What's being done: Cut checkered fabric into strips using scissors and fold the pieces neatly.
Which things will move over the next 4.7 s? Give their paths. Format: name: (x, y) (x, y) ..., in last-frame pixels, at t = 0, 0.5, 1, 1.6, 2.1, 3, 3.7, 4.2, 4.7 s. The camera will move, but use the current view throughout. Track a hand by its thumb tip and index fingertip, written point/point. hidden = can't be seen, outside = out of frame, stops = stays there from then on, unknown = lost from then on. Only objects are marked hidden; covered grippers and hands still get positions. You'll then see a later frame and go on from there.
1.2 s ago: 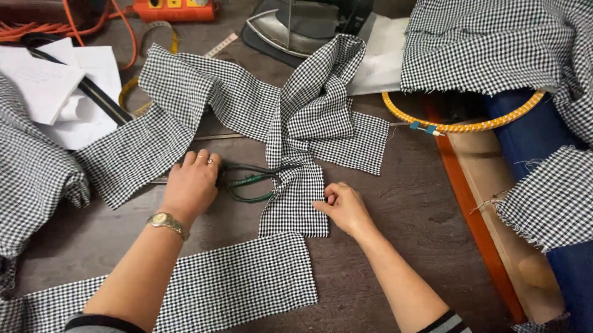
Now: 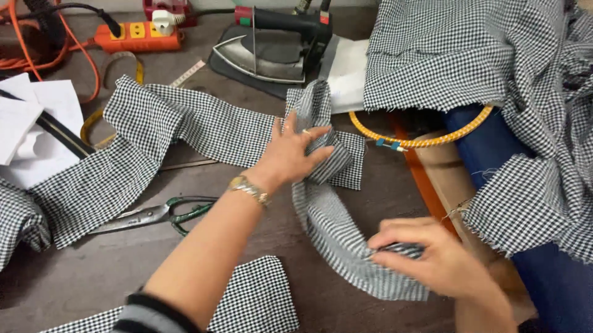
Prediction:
checkered fabric strip: (322, 199) (271, 137) outside outside outside outside outside (29, 315) (121, 330)
left hand: (327, 149)/(324, 127) (136, 83)/(128, 72) outside (185, 323)/(178, 297) (214, 313)/(211, 287) outside outside unknown
right hand: (370, 259)/(367, 252) (384, 218)/(399, 194) (259, 268)/(264, 259) (277, 280)/(289, 283) (273, 288)/(272, 287) (288, 277)/(298, 256) (239, 330)/outside (277, 208)/(271, 201) (303, 282)/(286, 283)

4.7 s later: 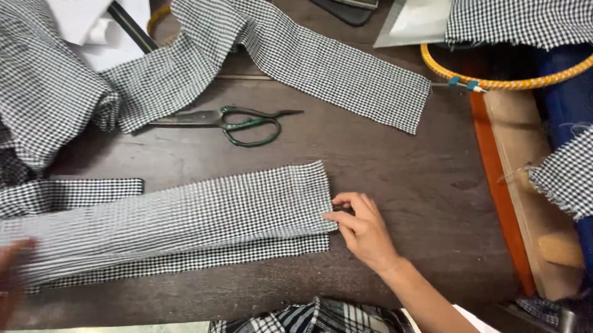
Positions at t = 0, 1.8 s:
checkered fabric strip: (167, 227) (178, 266)
left hand: (48, 284)/(50, 245) (50, 230)/(45, 232)
right hand: (341, 218)/(325, 215) (326, 206)/(323, 207)

